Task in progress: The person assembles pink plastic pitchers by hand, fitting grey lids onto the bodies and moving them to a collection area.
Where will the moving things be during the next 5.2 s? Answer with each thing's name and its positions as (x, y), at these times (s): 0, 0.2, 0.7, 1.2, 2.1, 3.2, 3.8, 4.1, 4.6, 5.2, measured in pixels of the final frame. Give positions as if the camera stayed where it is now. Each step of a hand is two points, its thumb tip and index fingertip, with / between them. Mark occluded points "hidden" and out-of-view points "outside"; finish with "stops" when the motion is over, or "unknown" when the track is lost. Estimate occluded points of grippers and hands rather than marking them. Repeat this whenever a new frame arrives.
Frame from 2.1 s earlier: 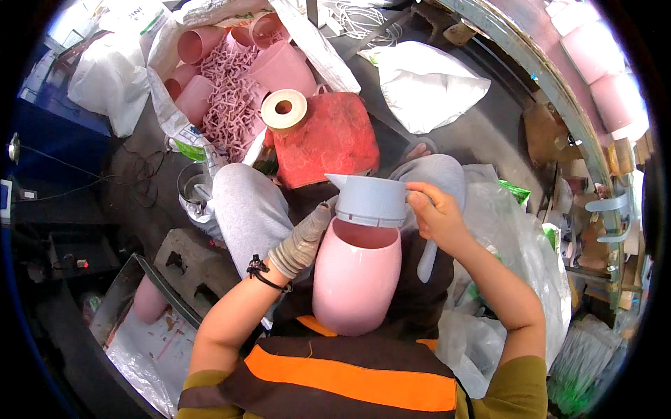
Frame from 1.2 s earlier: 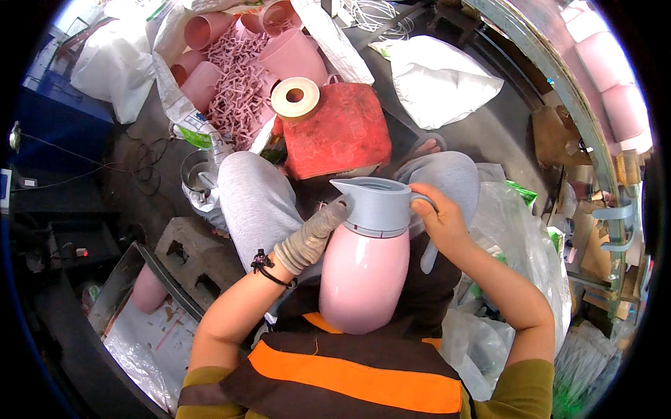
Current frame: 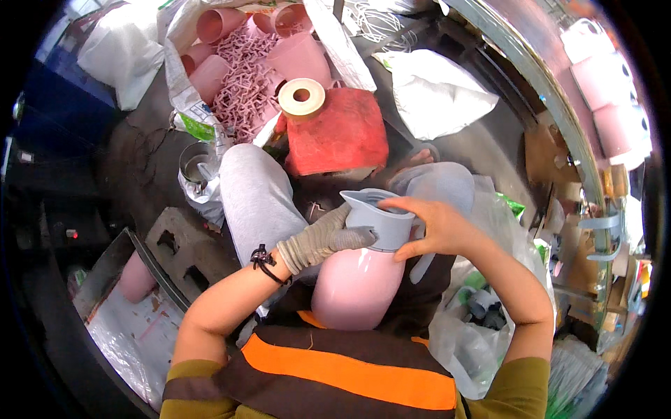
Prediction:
grey pitcher lid with spout and handle: (380, 220) (382, 228) (436, 227) (380, 89) (374, 86) (385, 181) (382, 195) (378, 192) (384, 182) (385, 183)
pink plastic pitcher body: (358, 286) (362, 282) (382, 265) (366, 141) (371, 145) (373, 280) (374, 286) stops
left hand: (374, 239)/(379, 208) (361, 231)/(373, 220) (346, 230)/(347, 265) (327, 109)/(330, 97) (337, 94)/(344, 75) (346, 171)/(385, 191) (351, 187)/(383, 195) (367, 211)/(382, 197) (349, 191)/(379, 200) (351, 192)/(381, 200)
right hand: (396, 262)/(388, 206) (404, 270)/(402, 224) (441, 270)/(453, 222) (399, 137)/(406, 97) (411, 139)/(407, 87) (417, 205)/(408, 185) (412, 227)/(403, 182) (408, 231)/(400, 183) (419, 206)/(406, 182) (412, 212)/(403, 186)

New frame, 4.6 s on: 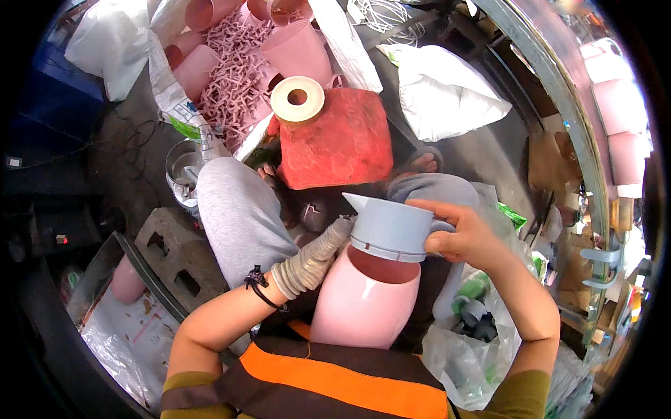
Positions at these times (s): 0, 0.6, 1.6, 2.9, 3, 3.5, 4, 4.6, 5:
grey pitcher lid with spout and handle: (391, 228) (391, 227) (391, 239) (397, 238) (403, 224) (414, 160) (379, 120) (349, 136) (349, 136)
pink plastic pitcher body: (365, 297) (365, 297) (364, 305) (379, 313) (375, 299) (218, 38) (233, 31) stops
pink plastic pitcher body: hidden hidden hidden hidden hidden hidden (168, 371) (131, 370) (119, 393)
left hand: (347, 217)/(380, 222) (350, 218)/(382, 222) (365, 240)/(383, 225) (375, 257)/(381, 231) (364, 249)/(374, 233) (121, 177)/(128, 164) (191, 332)/(184, 331) (212, 348)/(197, 338) (179, 330)/(167, 324)
right hand: (425, 242)/(411, 206) (417, 246)/(408, 208) (414, 266)/(406, 210) (420, 272)/(414, 213) (430, 248)/(429, 196) (434, 190)/(440, 156) (388, 138)/(393, 107) (197, 329)/(178, 318) (290, 337)/(297, 326)

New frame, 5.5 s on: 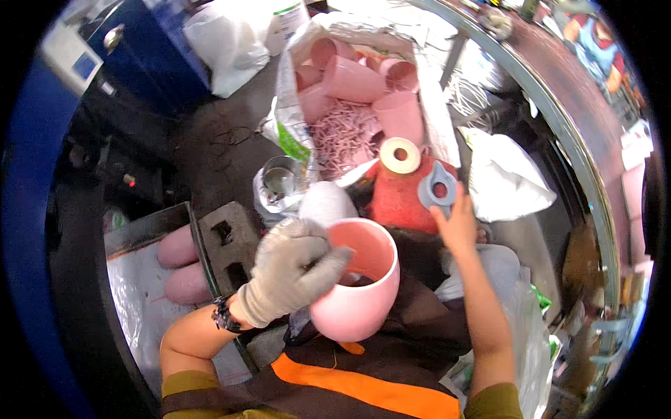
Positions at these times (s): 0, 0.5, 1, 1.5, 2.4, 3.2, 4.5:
grey pitcher lid with spout and handle: (438, 190) (468, 212) (456, 245) (439, 255) (447, 256) (437, 256) (429, 266)
pink plastic pitcher body: (354, 280) (404, 285) (405, 307) (403, 308) (405, 301) (404, 307) (396, 318)
left hand: (341, 273)/(319, 272) (388, 251)/(398, 246) (414, 222)/(436, 241) (406, 218)/(433, 241) (421, 247)/(436, 244) (417, 252)/(434, 250) (424, 283)/(437, 261)
right hand: (436, 205)/(459, 178) (477, 235)/(490, 213) (482, 259)/(471, 248) (463, 266)/(459, 244) (472, 263)/(464, 246) (459, 265)/(454, 243) (429, 304)/(446, 249)

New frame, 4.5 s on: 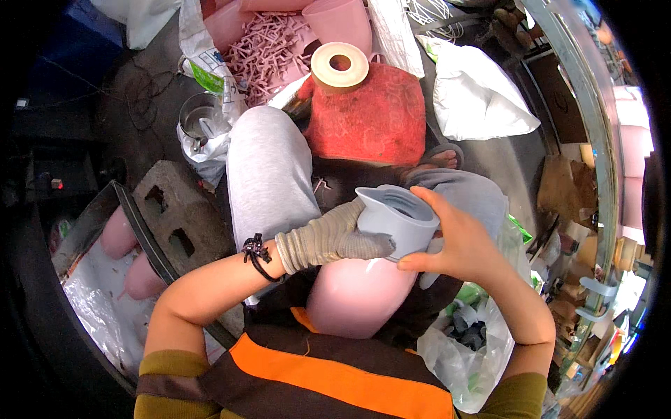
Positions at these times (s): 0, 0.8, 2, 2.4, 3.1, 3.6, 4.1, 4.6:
grey pitcher lid with spout and handle: (398, 221) (412, 227) (448, 67) (448, 67) (546, 79) hidden hidden hidden
pink plastic pitcher body: (360, 293) (364, 285) (421, 119) (421, 119) (466, 118) hidden (609, 70) hidden
pink plastic pitcher body: (120, 233) (120, 233) (120, 233) (120, 233) (120, 233) (120, 233) (113, 234) (86, 216)
cream tape roll: (340, 65) (339, 57) hidden hidden outside (361, 92) (368, 99) (368, 99)
left hand: (393, 250)/(407, 206) (373, 116)/(361, 67) unknown
right hand: (402, 272)/(419, 190) (418, 281)/(429, 195) (510, 160)/(559, 109) (452, 134)/(480, 100) (530, 150)/(522, 130) unknown

